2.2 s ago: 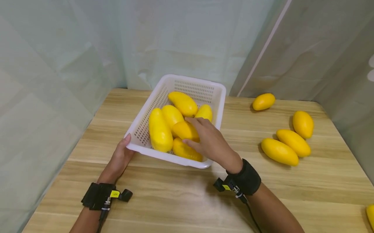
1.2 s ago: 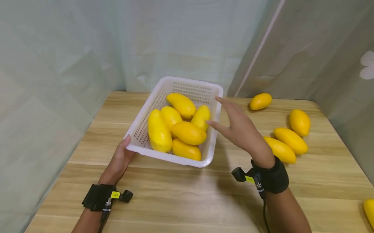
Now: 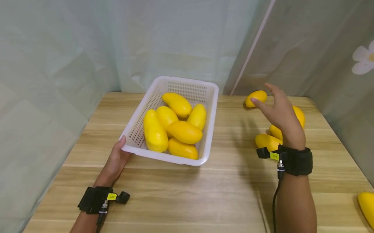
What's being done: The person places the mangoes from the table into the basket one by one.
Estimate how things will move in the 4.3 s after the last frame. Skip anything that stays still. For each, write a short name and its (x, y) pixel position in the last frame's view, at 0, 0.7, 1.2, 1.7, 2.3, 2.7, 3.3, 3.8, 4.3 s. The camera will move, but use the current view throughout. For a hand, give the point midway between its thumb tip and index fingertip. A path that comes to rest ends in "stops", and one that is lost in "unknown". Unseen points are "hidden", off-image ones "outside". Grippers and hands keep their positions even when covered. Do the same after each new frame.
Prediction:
yellow mango: (297, 118) (297, 118) (293, 116) (293, 116) (286, 116) (286, 112) (281, 102) (267, 99) (255, 99)
right hand: (255, 91) (282, 96) (288, 105) (286, 109) (280, 109) (280, 104) (274, 93) (259, 91) (247, 93)

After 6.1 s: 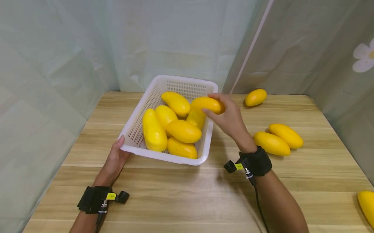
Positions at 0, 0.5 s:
yellow mango: (207, 106) (199, 109)
right hand: (201, 103) (193, 105)

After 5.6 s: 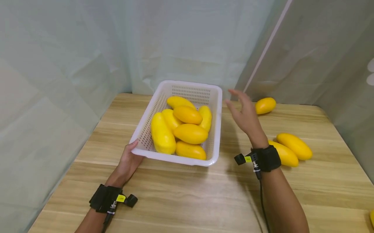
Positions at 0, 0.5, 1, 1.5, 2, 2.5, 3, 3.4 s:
right hand: (222, 96) (230, 94) (239, 94) (245, 97) (249, 100) (251, 99) stops

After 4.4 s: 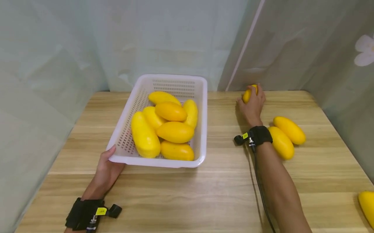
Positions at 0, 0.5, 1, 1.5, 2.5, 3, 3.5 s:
small yellow mango: (251, 94) (250, 96) (250, 95) (249, 95) (243, 86) (237, 83) (228, 84)
right hand: (238, 93) (239, 93) (239, 94) (238, 94) (231, 86) (225, 84) (215, 84)

